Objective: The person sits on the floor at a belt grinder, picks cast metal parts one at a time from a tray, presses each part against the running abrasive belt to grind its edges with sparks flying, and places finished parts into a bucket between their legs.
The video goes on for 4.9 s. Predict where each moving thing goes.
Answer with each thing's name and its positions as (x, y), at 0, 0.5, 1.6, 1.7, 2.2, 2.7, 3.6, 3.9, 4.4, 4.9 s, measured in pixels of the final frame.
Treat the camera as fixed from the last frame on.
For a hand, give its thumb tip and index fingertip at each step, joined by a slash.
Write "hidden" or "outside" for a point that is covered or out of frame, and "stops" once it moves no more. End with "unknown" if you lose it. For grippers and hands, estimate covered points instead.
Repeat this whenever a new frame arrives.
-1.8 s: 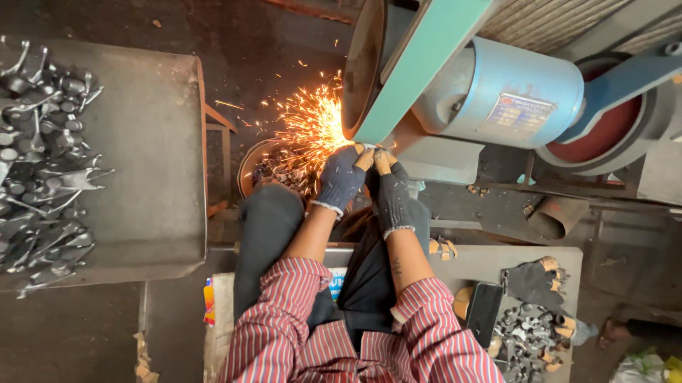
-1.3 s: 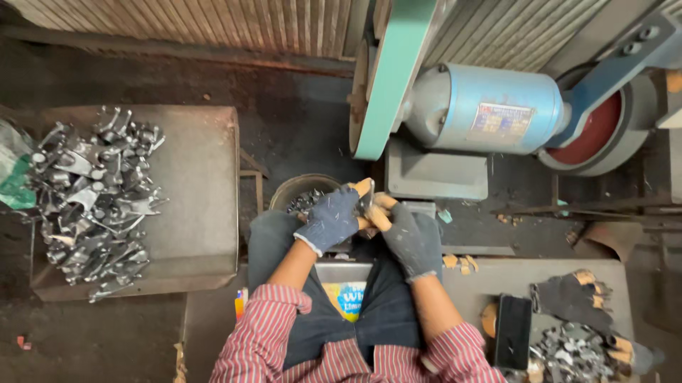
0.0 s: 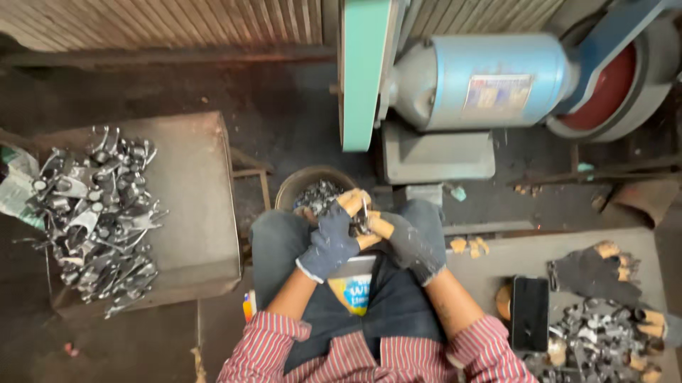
cast metal fork part: (362, 217) (355, 167) (369, 159) (375, 162) (385, 158) hidden hidden hidden hidden hidden
cast metal fork part: hidden hidden hidden hidden hidden hidden (347, 161) (361, 164) (378, 160) (369, 176)
left hand: (378, 235)/(369, 198) (362, 183)/(368, 168) (362, 165)/(358, 165) (372, 170)/(368, 169) (352, 184)/(344, 171) (178, 265)/(173, 261) (349, 174)/(344, 176) (347, 171)/(349, 166) (367, 165)/(367, 163) (361, 191)/(364, 183)
right hand: (368, 224)/(366, 212) (353, 174)/(353, 169) (368, 165)/(362, 170) (384, 168)/(377, 169) (396, 153)/(388, 152) (304, 249)/(304, 222) (354, 157)/(340, 163) (364, 170)/(359, 170) (377, 161)/(368, 165) (369, 182)/(374, 166)

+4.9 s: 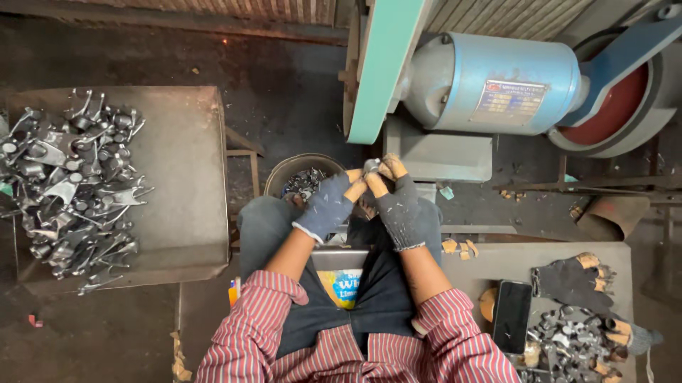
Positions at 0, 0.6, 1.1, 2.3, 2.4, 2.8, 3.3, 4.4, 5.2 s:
cast metal fork part: (372, 168) (359, 154) (365, 154) (375, 154) (380, 162) (371, 184) (361, 177) (361, 164) (365, 188)
left hand: (362, 183)/(365, 175) (357, 167)/(351, 164) (355, 167)/(365, 162) (376, 156)/(377, 156) (375, 170)/(375, 167) (371, 206)/(370, 167) (355, 163)/(367, 165) (369, 174)/(374, 164) (370, 207)/(373, 181)
right hand: (371, 174)/(377, 158) (362, 154)/(349, 160) (359, 158)/(356, 161) (384, 167)/(382, 157) (378, 181)/(382, 165) (371, 200)/(376, 178) (356, 169)/(351, 163) (356, 184)/(353, 155) (359, 198)/(359, 187)

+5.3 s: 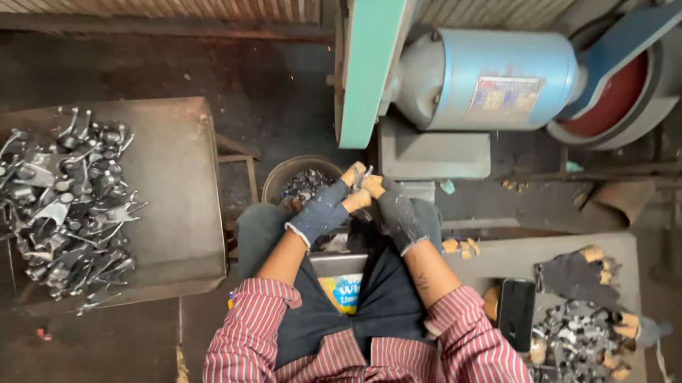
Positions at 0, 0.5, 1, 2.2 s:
cast metal fork part: (364, 179) (370, 153) (378, 149) hidden
left hand: (363, 198)/(361, 167) (364, 161)/(361, 163) (376, 169)/(369, 160) (333, 227)/(328, 213)
right hand: (365, 188)/(360, 184) (373, 159)/(366, 164) (391, 143)/(376, 143) (367, 221)/(359, 206)

